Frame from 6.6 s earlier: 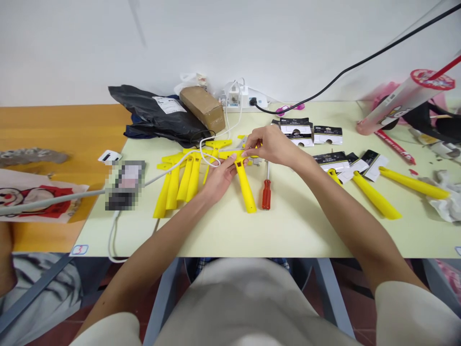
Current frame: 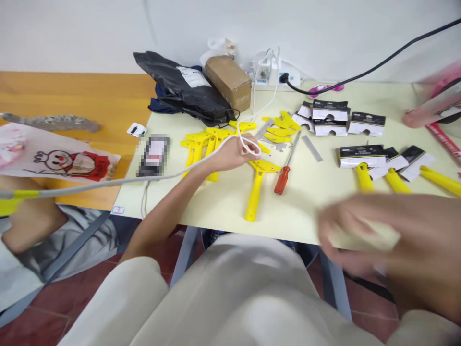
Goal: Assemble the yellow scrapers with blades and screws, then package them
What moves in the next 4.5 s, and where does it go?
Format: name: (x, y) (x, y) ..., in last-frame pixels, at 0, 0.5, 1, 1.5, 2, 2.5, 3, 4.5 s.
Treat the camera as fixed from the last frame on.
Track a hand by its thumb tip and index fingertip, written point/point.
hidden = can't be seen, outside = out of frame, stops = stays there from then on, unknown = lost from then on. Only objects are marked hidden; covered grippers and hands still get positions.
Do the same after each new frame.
yellow scraper handle: (256, 187) (256, 189) (264, 194) (265, 196) (260, 174) (258, 165) (260, 160) (252, 168)
yellow plastic clamp plate: (263, 148) (263, 148) (263, 148) (263, 148) (284, 150) (285, 151) (299, 135) hidden
left hand: (261, 155)/(258, 155) (255, 179)/(253, 181) (258, 186)/(257, 186) (266, 197)/(265, 198) (259, 182)/(259, 180) (254, 170)/(257, 171) (266, 161)/(267, 161) (269, 158)/(262, 157)

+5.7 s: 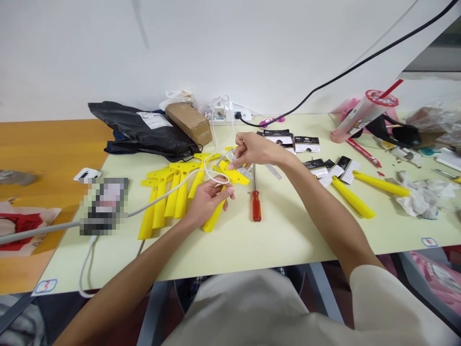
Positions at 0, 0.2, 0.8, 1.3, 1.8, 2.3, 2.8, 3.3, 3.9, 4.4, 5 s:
thin metal scraper blade: (241, 169) (242, 169) (243, 169) (240, 167) (239, 167) (236, 165) (235, 164) (233, 165) (234, 164) (237, 168) (238, 168)
right hand: (231, 169)/(244, 146) (232, 168)/(246, 144) (230, 170)/(245, 146) (226, 168)/(245, 143) (225, 168)/(245, 143) (225, 166)/(244, 143) (224, 164)/(242, 142) (222, 168)/(238, 146) (226, 167)/(240, 144) (230, 168)/(242, 148) (225, 170)/(242, 149)

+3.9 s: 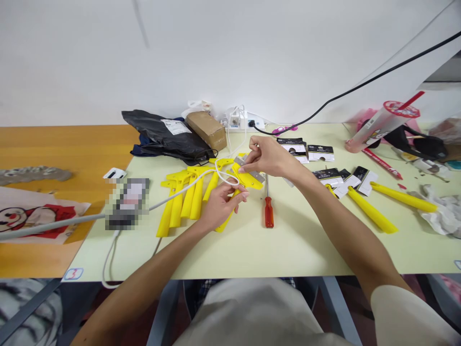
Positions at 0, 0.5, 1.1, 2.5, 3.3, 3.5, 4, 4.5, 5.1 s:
left hand: (252, 196)/(246, 194) (252, 197)/(247, 197) (251, 197)/(246, 196) (242, 186)/(236, 187) (237, 182)/(232, 184) (237, 180)/(230, 183) (240, 181)/(234, 183) stops
right hand: (242, 172)/(257, 151) (245, 174)/(259, 155) (241, 175)/(258, 156) (235, 165)/(253, 157) (236, 167)/(253, 164) (235, 165)/(250, 164) (231, 165)/(244, 165) (230, 164)/(247, 157) (227, 174)/(251, 153)

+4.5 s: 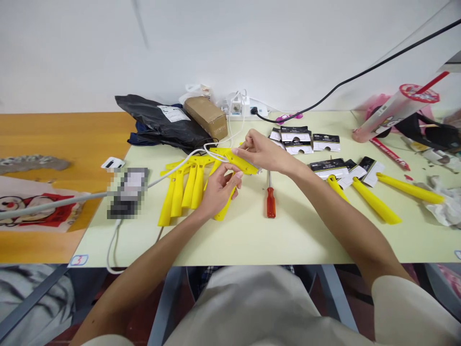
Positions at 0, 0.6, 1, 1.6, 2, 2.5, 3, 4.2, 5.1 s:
left hand: (243, 174)/(237, 176) (242, 173)/(237, 175) (242, 173)/(237, 175) (243, 174)/(238, 176) (243, 173)/(237, 175) (244, 174)/(238, 175) (248, 178)/(241, 178) stops
right hand: (231, 153)/(249, 146) (229, 164)/(254, 141) (226, 165)/(253, 140) (234, 167)/(252, 140) (234, 161)/(252, 140) (231, 161)/(254, 138) (233, 164)/(251, 141) (240, 162)/(258, 140) (241, 129)/(260, 137)

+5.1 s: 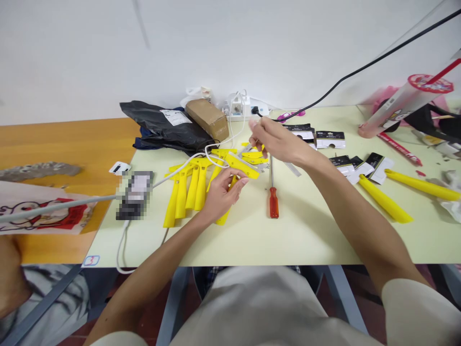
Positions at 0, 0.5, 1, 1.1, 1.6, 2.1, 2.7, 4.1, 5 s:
yellow scraper handle: (231, 193) (231, 194) (232, 194) (232, 195) (232, 195) (231, 195) (232, 199) stops
red-handled screwdriver: (273, 191) (273, 191) (273, 191) (273, 191) (273, 191) (286, 202) (304, 203) (304, 203) hidden
thin metal scraper blade: (248, 161) (249, 163) (255, 169) (253, 179) (264, 184) (263, 186) (247, 166) (246, 167) (246, 173)
right hand: (241, 130)/(261, 138) (255, 160)/(258, 168) (260, 174)/(259, 173) (257, 180)/(256, 179) (271, 189)/(269, 191) (268, 189)/(268, 191) (250, 165)/(260, 165) (254, 168)/(266, 166) (245, 172)/(246, 174)

